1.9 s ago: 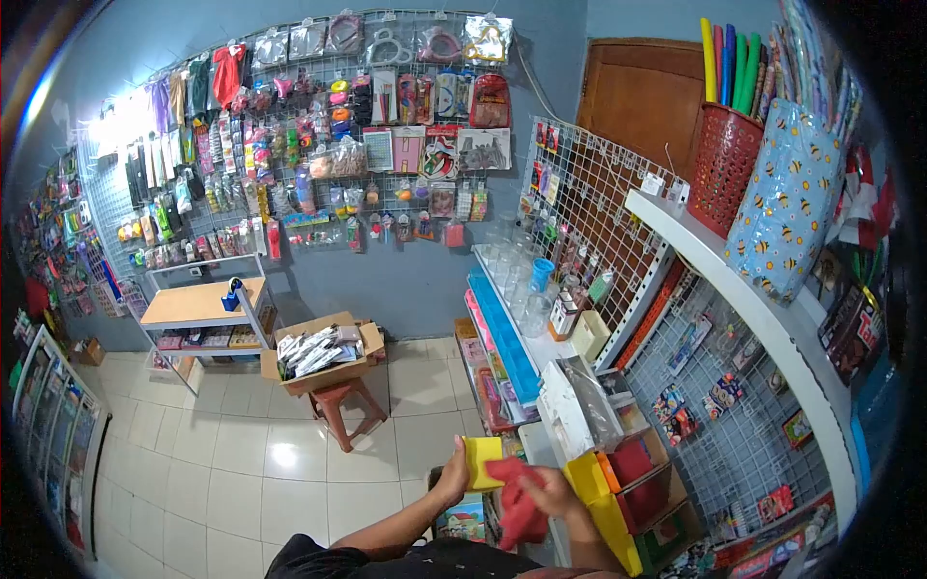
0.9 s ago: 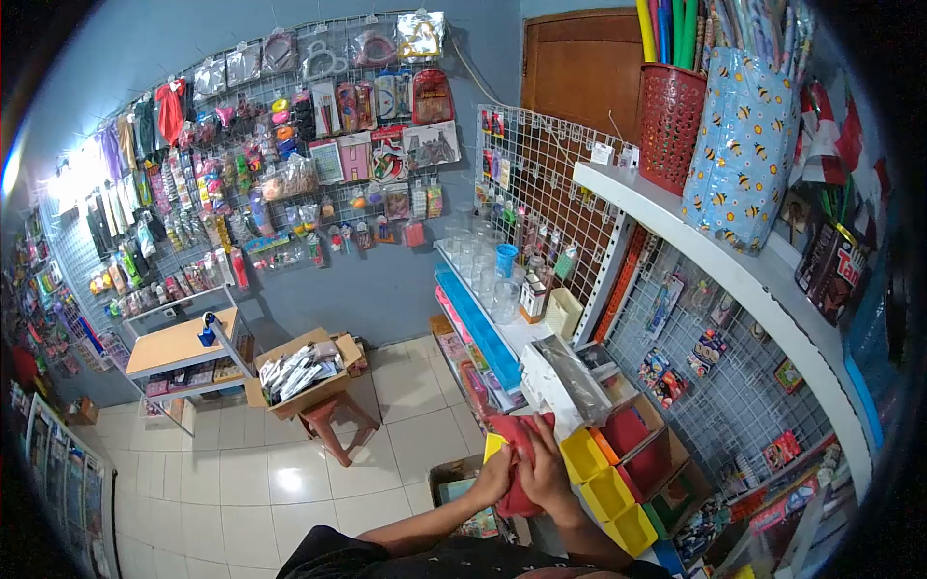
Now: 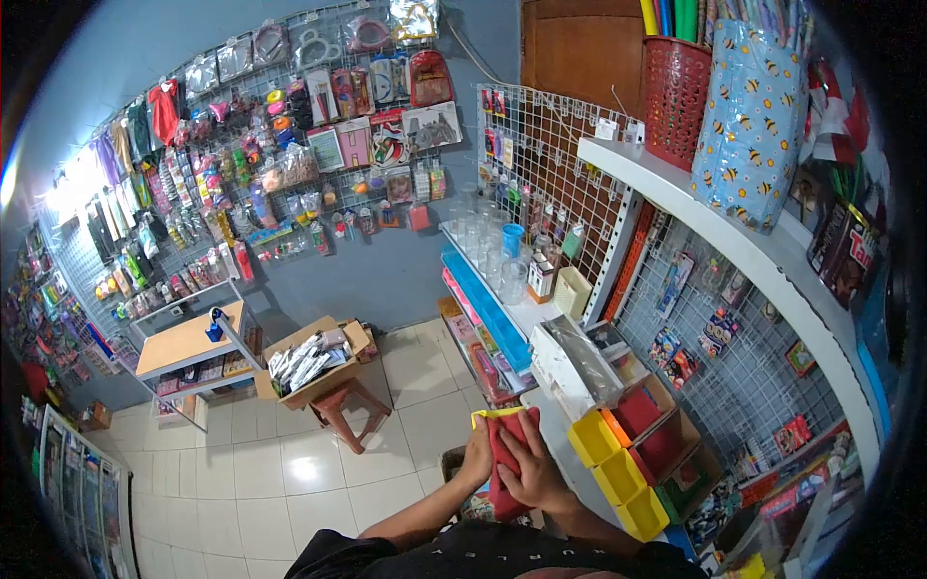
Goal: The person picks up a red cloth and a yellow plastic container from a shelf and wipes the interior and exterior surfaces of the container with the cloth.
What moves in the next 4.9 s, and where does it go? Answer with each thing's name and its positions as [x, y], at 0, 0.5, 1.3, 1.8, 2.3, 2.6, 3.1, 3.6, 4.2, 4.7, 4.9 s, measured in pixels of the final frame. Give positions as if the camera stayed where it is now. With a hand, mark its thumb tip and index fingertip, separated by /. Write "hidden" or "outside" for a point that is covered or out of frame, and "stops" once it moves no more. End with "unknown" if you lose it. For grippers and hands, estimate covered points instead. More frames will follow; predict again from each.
yellow plastic container: [485, 417] [496, 419] [513, 412] [496, 403] [508, 408] [501, 400] [499, 406] [489, 406] [486, 401] [511, 392] [515, 392]
red cloth: [507, 452] [524, 458] [529, 444] [510, 444] [515, 456] [524, 450] [515, 452] [505, 455] [510, 456] [532, 423] [535, 415]
left hand: [476, 417]/[504, 413] [478, 412]/[503, 413] [504, 409]/[533, 415] [475, 401]/[512, 405] [516, 418]/[529, 419] [510, 418]/[523, 417] [491, 423]/[513, 436] [476, 417]/[502, 435] [484, 407]/[501, 411] [521, 405]/[532, 409] [523, 411]/[542, 420]
right hand: [501, 468]/[502, 430] [532, 443]/[537, 420] [530, 454]/[528, 432] [495, 466]/[501, 428] [517, 447]/[523, 413] [541, 438]/[549, 406] [506, 456]/[539, 411] [503, 455]/[501, 425] [514, 453]/[508, 428] [534, 441]/[543, 384] [527, 415]/[541, 376]

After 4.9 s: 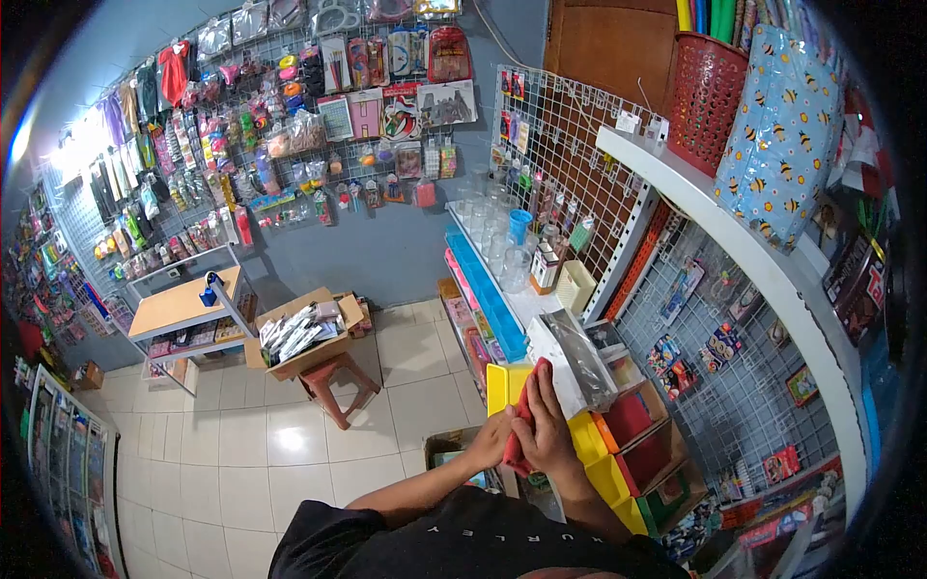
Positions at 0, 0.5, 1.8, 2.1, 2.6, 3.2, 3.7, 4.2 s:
yellow plastic container: [504, 388] [494, 377] [486, 419] [474, 420] [461, 402] [490, 424] [486, 419] [486, 417]
red cloth: [523, 417] [510, 419] [514, 427] [502, 430] [508, 462] [518, 430] stops
left hand: [511, 410]/[530, 421] [481, 390]/[507, 400] [492, 440]/[503, 464] [486, 430]/[503, 447] [441, 395]/[463, 416] [499, 442]/[512, 461] [494, 435]/[503, 458] [498, 433]/[513, 446]
right hand: [514, 416]/[533, 375] [502, 432]/[497, 403] [508, 437]/[516, 410] [492, 455]/[492, 424] [527, 454]/[524, 432] [515, 428]/[528, 389] [512, 426]/[521, 393] [501, 431]/[520, 390]

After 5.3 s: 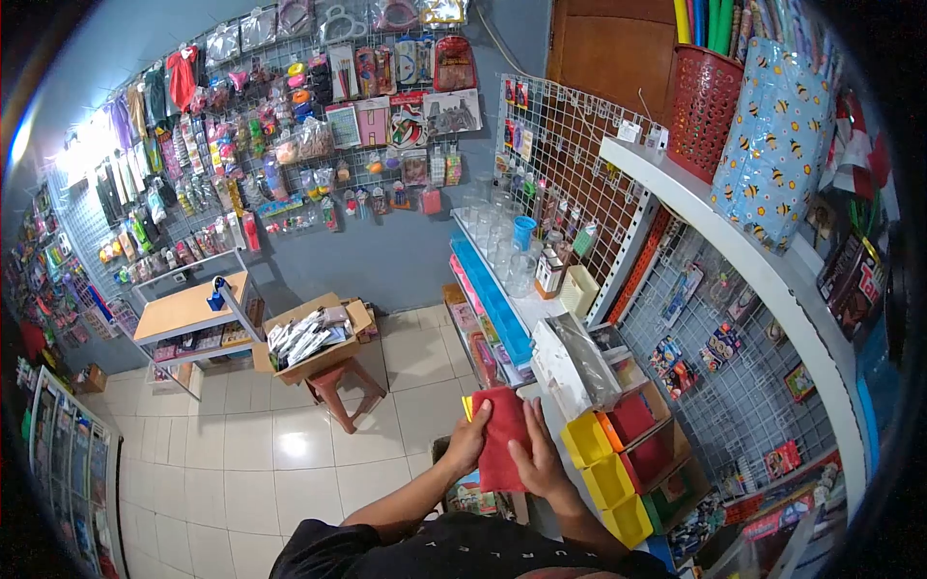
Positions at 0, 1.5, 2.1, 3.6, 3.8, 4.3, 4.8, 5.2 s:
yellow plastic container: [469, 408] [478, 422] [499, 446] [493, 405] [486, 420] [491, 417] [502, 427] [491, 426]
red cloth: [501, 437] [519, 457] [512, 435] [511, 436] [516, 436] [509, 441] [522, 442] [513, 448]
left hand: [484, 403]/[499, 404] [441, 396]/[472, 396] [500, 415]/[527, 419] [491, 402]/[515, 402] [487, 413]/[518, 414] [482, 410]/[511, 416] [489, 420]/[517, 435] [487, 417]/[515, 426]
right hand: [508, 446]/[522, 403] [530, 449]/[521, 435] [507, 443]/[506, 412] [505, 449]/[503, 420] [509, 436]/[516, 402] [506, 435]/[520, 397] [527, 418]/[531, 395] [508, 440]/[517, 407]

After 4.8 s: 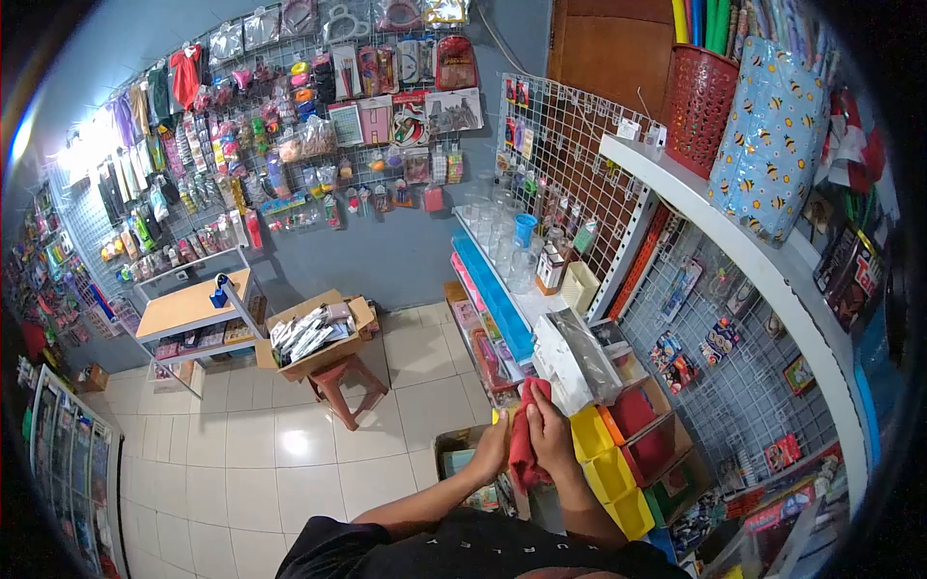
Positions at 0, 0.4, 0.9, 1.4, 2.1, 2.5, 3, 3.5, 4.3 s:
yellow plastic container: [505, 418] [495, 416] [488, 416] [502, 434] [501, 410] [493, 401] [492, 389] [497, 384] [507, 371]
red cloth: [526, 431] [517, 437] [509, 439] [536, 433] [513, 430] [509, 429] [505, 439] [506, 434] [519, 410]
left hand: [493, 410]/[520, 426] [490, 408]/[518, 416] [484, 406]/[514, 410] [478, 412]/[501, 426] [485, 405]/[519, 408] [487, 406]/[510, 406] [487, 398]/[503, 395] [493, 394]/[510, 392] [498, 383]/[516, 380]
right hand: [531, 407]/[534, 385] [512, 429]/[521, 396] [500, 441]/[510, 401] [549, 398]/[545, 403] [509, 434]/[511, 415] [503, 453]/[503, 428] [504, 442]/[513, 404] [502, 444]/[516, 401] [508, 417]/[516, 377]

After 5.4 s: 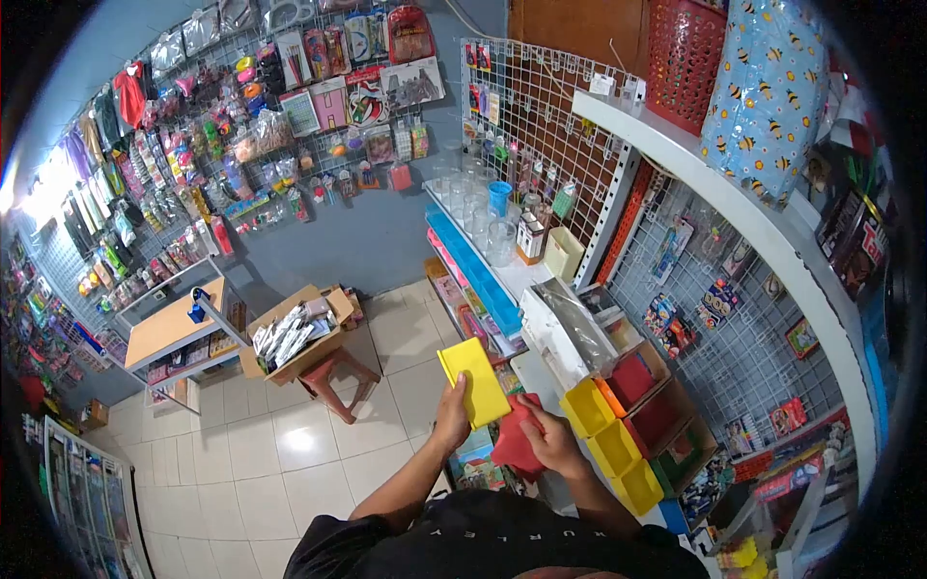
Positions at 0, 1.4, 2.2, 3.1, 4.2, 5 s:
yellow plastic container: [474, 382] [497, 408] [502, 408] [489, 409] [496, 391] [477, 401]
left hand: [459, 373]/[474, 371] [494, 406]/[520, 396] [504, 403]/[529, 400] [463, 386]/[492, 382] [473, 388]/[512, 391] [477, 392]/[516, 393]
right hand: [523, 423]/[521, 398] [515, 426]/[523, 395] [516, 427]/[523, 393] [519, 432]/[525, 404] [502, 442]/[501, 407] [499, 443]/[501, 408]

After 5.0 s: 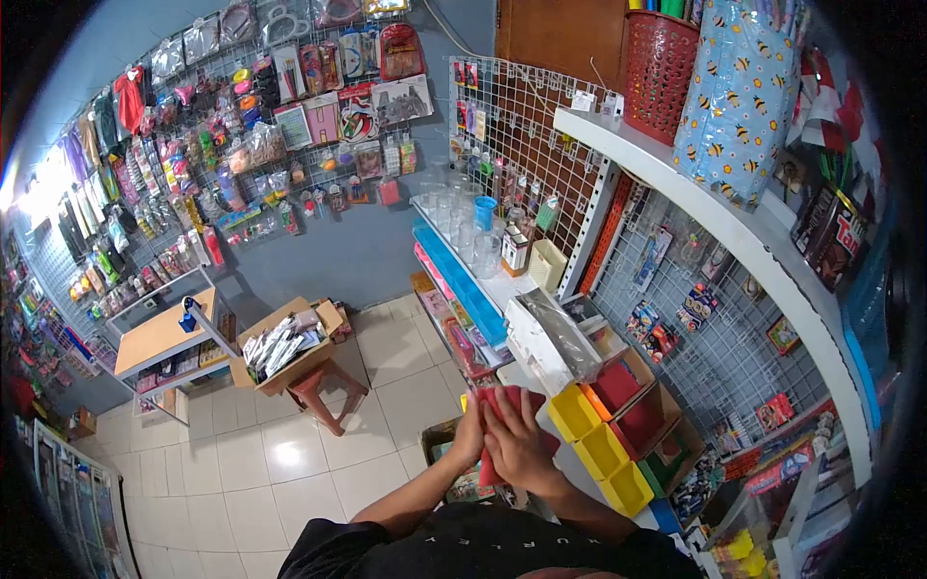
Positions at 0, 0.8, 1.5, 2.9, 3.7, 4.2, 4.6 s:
yellow plastic container: [465, 401] [476, 407] [486, 396] [467, 383] [479, 390] [470, 389] [475, 397]
red cloth: [507, 420] [484, 440] [507, 423] [489, 424] [502, 411] [494, 418] [502, 413]
left hand: [465, 391]/[502, 393] [445, 389]/[485, 394] [514, 447]/[524, 430] [447, 390]/[484, 391] [474, 402]/[497, 397] [458, 399]/[491, 402] [471, 411]/[498, 406]
right hand: [487, 440]/[488, 405] [483, 452]/[479, 424] [515, 429]/[507, 397] [485, 446]/[489, 409] [502, 417]/[504, 384] [495, 423]/[499, 389] [490, 425]/[493, 386]

